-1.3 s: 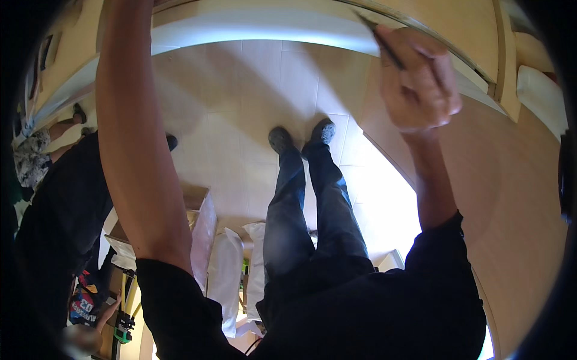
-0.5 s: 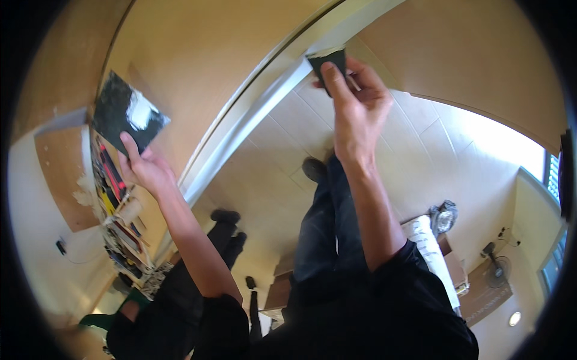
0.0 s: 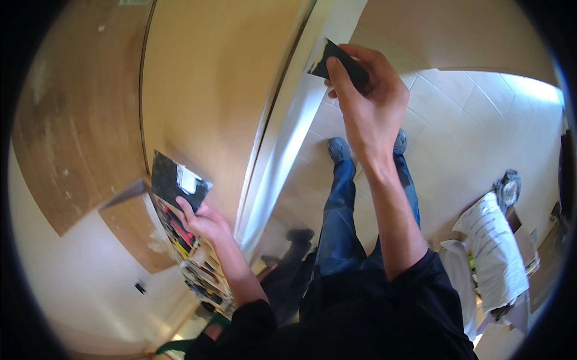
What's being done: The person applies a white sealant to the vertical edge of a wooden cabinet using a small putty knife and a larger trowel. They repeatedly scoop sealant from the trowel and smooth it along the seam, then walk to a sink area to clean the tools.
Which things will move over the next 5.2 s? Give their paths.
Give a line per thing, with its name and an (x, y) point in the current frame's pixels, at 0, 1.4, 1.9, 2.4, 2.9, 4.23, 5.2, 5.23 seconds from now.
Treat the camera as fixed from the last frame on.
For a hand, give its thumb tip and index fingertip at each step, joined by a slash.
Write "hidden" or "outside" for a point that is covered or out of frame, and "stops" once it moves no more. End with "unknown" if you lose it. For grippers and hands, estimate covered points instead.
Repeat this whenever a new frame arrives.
small black putty knife: (338, 65) (320, 39) (317, 43) (328, 23) (321, 38) outside outside outside
large flat metal trowel blade: (179, 184) (187, 63) (188, 64) (187, 66) (188, 65) (195, 63) (203, 64) (203, 62)
left hand: (174, 196)/(175, 189) (168, 85)/(178, 76) (169, 86)/(180, 78) (170, 88)/(176, 78) (171, 86)/(176, 77) (176, 84)/(187, 81) (189, 89)/(198, 87) (189, 88)/(198, 86)
right hand: (334, 64)/(340, 49) (314, 32)/(316, 20) (312, 40)/(316, 27) (323, 20)/(323, 11) (318, 35)/(319, 27) outside outside outside

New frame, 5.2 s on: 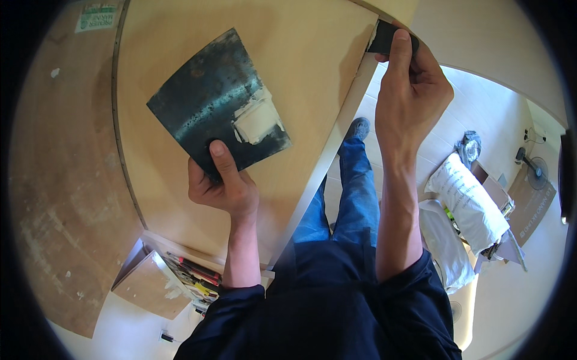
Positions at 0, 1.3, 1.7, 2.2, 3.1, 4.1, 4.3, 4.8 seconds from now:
small black putty knife: (391, 40) (397, 56) (375, 48) (373, 48) (370, 58) (371, 55) (369, 56) (357, 86)
large flat metal trowel blade: (219, 108) (216, 108) (200, 119) (204, 117) (198, 119) (198, 121) (197, 122) (203, 118)
left hand: (214, 146)/(216, 137) (210, 143)/(210, 134) (190, 149)/(185, 139) (190, 148)/(197, 144) (187, 150)/(186, 140) (188, 152)/(185, 136) (189, 153)/(184, 137) (193, 145)/(193, 137)
right hand: (399, 36)/(389, 34) (408, 57)/(397, 51) (375, 48)/(377, 35) (375, 49)/(375, 35) (372, 64)/(374, 48) (373, 56)/(375, 43) (377, 58)/(379, 46) (359, 92)/(361, 77)

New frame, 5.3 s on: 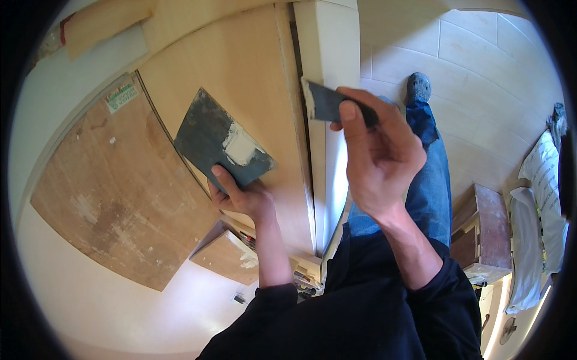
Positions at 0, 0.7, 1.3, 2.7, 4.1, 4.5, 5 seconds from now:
small black putty knife: (337, 105) (300, 135) (325, 63) (344, 112) (349, 144) (327, 171) (334, 166)
left hand: (212, 171)/(217, 158) (213, 170)/(220, 157) (218, 167)/(225, 157) (212, 168)/(214, 155) (208, 165)/(213, 150) (206, 162)/(209, 145) (206, 161)/(209, 145)
right hand: (338, 113)/(339, 91) (334, 133)/(322, 122) (327, 56)/(313, 35) (340, 119)/(340, 92) (343, 148)/(350, 125) (328, 171)/(328, 154) (336, 168)/(335, 151)

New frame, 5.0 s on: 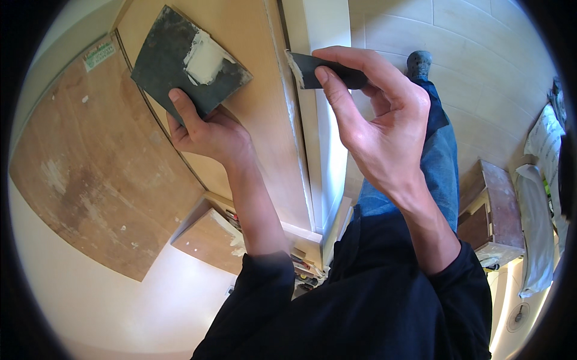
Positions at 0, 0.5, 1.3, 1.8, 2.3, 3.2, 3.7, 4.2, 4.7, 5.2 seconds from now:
small black putty knife: (325, 73) (310, 87) (331, 89) (323, 117) (321, 118) (317, 124) (316, 124) (317, 129) (322, 136) (318, 136)
right hand: (328, 76)/(324, 52) (319, 92)/(308, 71) (334, 95)/(327, 76) (321, 118)/(321, 97) (321, 121)/(316, 99) (318, 125)/(316, 108) (317, 126)/(313, 110) (319, 130)/(315, 114) (320, 137)/(321, 118) (319, 134)/(316, 118)

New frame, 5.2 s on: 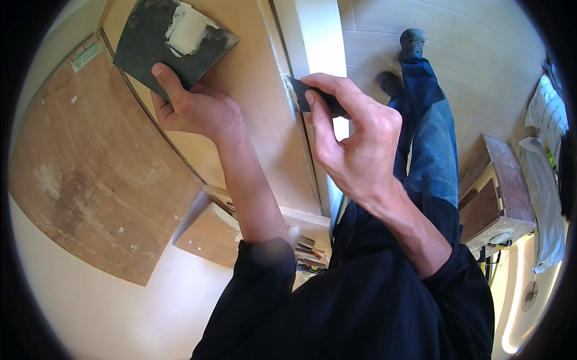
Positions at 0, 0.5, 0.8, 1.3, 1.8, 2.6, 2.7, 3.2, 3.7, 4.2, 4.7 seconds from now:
small black putty knife: (315, 98) (316, 102) (320, 109) (314, 118) (314, 122) (314, 136) (315, 145) (320, 142) (341, 139) (357, 168) (404, 181)
large flat metal trowel blade: (172, 43) (173, 40) (173, 40) (171, 39) (171, 38) (170, 39) (171, 40) (170, 41) (165, 48) (190, 111) (218, 167)
left hand: (153, 68)/(161, 61) (154, 66)/(161, 59) (153, 65)/(162, 59) (152, 64)/(162, 58) (152, 63)/(160, 56) (151, 61)/(162, 55) (151, 62)/(160, 55) (151, 61)/(163, 55) (151, 62)/(164, 54) (148, 59)/(152, 45) (207, 191)/(200, 173)
right hand: (316, 97)/(310, 79) (316, 104)/(311, 87) (319, 111)/(317, 95) (318, 121)/(314, 105) (317, 126)/(313, 112) (321, 140)/(315, 127) (324, 141)/(318, 128) (323, 140)/(319, 124) (337, 142)/(336, 125) (356, 174)/(355, 151) (410, 190)/(407, 171)

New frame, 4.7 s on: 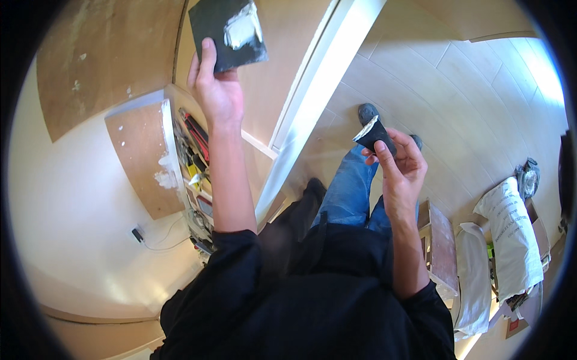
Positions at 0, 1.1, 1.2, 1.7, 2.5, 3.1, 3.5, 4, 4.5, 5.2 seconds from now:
small black putty knife: (374, 136) (455, 211) (452, 198) (451, 177) (455, 216) (429, 213) (432, 222) (426, 215) (421, 214) (408, 237)
large flat metal trowel blade: (228, 31) (405, 204) (408, 194) (396, 165) (403, 189) (404, 186) (399, 181) (397, 178) (390, 175) (390, 190)
left hand: (203, 41)/(208, 30) (376, 197)/(385, 169) (378, 195)/(385, 170) (375, 174)/(381, 145) (389, 194)/(386, 158) (392, 194)/(384, 160) (383, 188)/(376, 156) (385, 188)/(374, 157) (365, 172)/(373, 153) (376, 187)/(377, 158)
right hand: (378, 145)/(380, 129) (456, 208)/(464, 215) (455, 198)/(460, 200) (450, 182)/(453, 174) (459, 215)/(460, 206) (449, 220)/(441, 214) (435, 242)/(431, 237) (433, 232)/(429, 225) (430, 225)/(422, 224) (424, 244)/(416, 243)

